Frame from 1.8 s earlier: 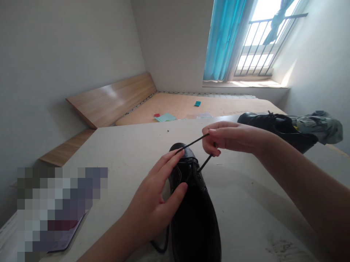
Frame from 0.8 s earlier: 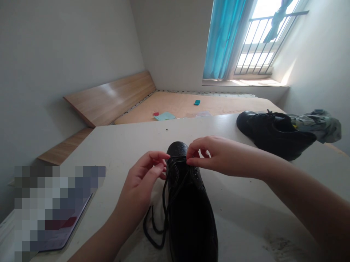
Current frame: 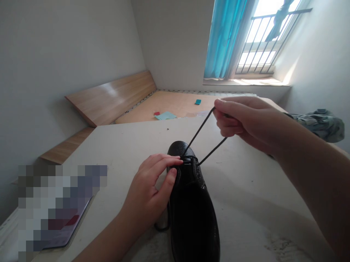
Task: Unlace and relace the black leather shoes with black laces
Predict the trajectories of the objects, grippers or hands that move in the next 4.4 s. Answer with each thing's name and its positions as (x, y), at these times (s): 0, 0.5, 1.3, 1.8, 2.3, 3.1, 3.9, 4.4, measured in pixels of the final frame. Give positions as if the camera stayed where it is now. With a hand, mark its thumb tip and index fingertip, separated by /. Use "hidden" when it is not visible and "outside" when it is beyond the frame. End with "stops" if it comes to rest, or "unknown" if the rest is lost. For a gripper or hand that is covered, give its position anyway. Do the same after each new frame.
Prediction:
black leather shoe: (191, 204) (192, 205) (192, 205) (191, 205) (192, 204) (192, 206) (196, 212) (182, 208)
black shoelace: (205, 122) (178, 156) (151, 173) (175, 160) (204, 144) (184, 157) (174, 145) (175, 160)
left hand: (173, 169)/(183, 165) (173, 170)/(179, 152) (152, 152)/(150, 135) (144, 155)/(170, 159) (169, 159)/(173, 162) (160, 177)/(155, 198) (197, 220)/(192, 217) (192, 212)/(195, 204)
right hand: (207, 103)/(224, 122) (198, 153)/(198, 171) (188, 153)/(180, 155) (183, 151)/(193, 149) (218, 91)/(229, 143) (194, 153)/(186, 153) (198, 149)/(162, 119) (182, 178)/(176, 179)

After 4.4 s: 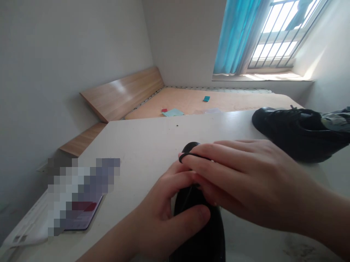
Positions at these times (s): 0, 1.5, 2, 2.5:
black shoelace: (191, 155) hidden hidden (213, 151)
left hand: (210, 208)/(213, 201) (178, 155)/(183, 156) (192, 201)/(211, 173) (191, 171)/(199, 163)

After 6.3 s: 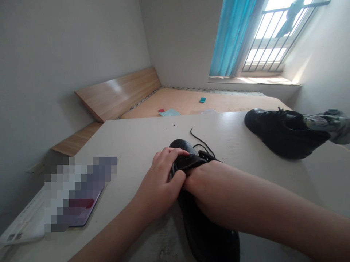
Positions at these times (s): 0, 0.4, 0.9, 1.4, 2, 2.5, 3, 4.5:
black leather shoe: (200, 218) (186, 165) (204, 202) (213, 239) stops
black shoelace: (204, 151) (204, 151) (204, 151) (204, 151) (204, 151) (204, 151) (204, 151) (202, 128)
black insole: hidden (239, 203) (222, 140) (200, 174) (185, 175) (199, 193) stops
left hand: (179, 170)/(189, 157) (184, 171)/(193, 161) (185, 178)/(195, 179) (185, 158)/(188, 158) (181, 151)/(184, 152) (176, 155)/(164, 170) (173, 168)/(191, 170) (212, 202)/(210, 178)

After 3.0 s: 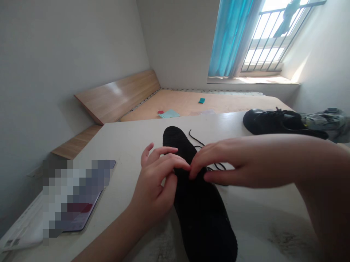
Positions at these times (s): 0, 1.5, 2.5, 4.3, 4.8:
black leather shoe: (211, 244) (211, 244) (211, 244) (211, 244) (199, 222)
black shoelace: (211, 166) hidden (178, 120) (192, 183) (194, 175)
black insole: (198, 195) (196, 195) (200, 207) (197, 199) (196, 191)
left hand: (170, 170)/(188, 172) (208, 205)/(207, 181) (200, 184)/(198, 196) (172, 158)/(185, 161) (170, 166)/(184, 156)

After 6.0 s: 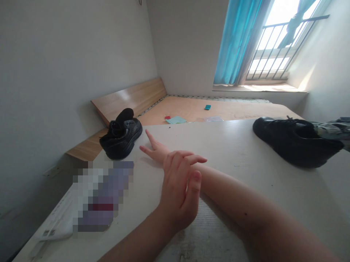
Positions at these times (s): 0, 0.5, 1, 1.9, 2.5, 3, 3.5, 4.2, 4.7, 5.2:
black leather shoe: (294, 141) (289, 135) (294, 142) (247, 220) (241, 204) (236, 204) (239, 202) (222, 201) (221, 202) (217, 203)
black shoelace: (289, 121) (289, 121) (305, 124) (210, 161) (216, 158) (243, 151) (210, 167) (228, 164) (212, 168) (211, 167)
left hand: (195, 170)/(206, 163) (202, 177)/(215, 173) (200, 175)/(213, 172) (201, 177)/(204, 163) (203, 174)/(205, 162) (202, 174)/(205, 167) (210, 173)/(206, 177) (197, 164)/(199, 162) (201, 160)/(200, 170) (206, 173)/(207, 172)
right hand: (144, 146)/(146, 129) (282, 154)/(284, 137) (295, 151)/(306, 152) (255, 250)/(233, 207) (223, 149)/(217, 159) (274, 127)/(269, 137) (216, 179)/(207, 165) (247, 136)/(247, 151) (276, 151)/(272, 184) (215, 161)/(210, 162)

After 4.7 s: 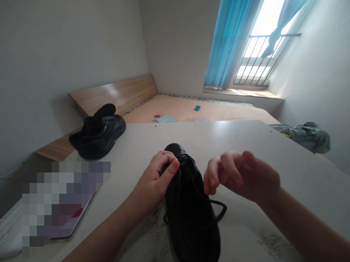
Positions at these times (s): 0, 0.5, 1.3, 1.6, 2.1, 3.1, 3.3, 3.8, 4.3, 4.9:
black shoelace: (189, 167) (188, 166) (178, 174) (189, 169) (195, 164) (170, 165) (183, 162) (188, 162) (206, 150) (215, 155)
left hand: (178, 160)/(177, 170) (182, 173)/(184, 172) (173, 159)/(177, 173) (182, 171)/(188, 166) (183, 175)/(187, 169) (135, 141)/(138, 180) (172, 160)/(177, 165) (174, 162)/(180, 166) (175, 162)/(180, 168) (174, 155)/(172, 168)
right hand: (243, 150)/(240, 183) (192, 161)/(188, 161) (194, 160)/(195, 166) (195, 159)/(196, 165) (209, 145)/(205, 157) (198, 156)/(193, 159) (194, 158)/(190, 160) (200, 158)/(196, 162) (231, 126)/(234, 145) (251, 140)/(215, 146)

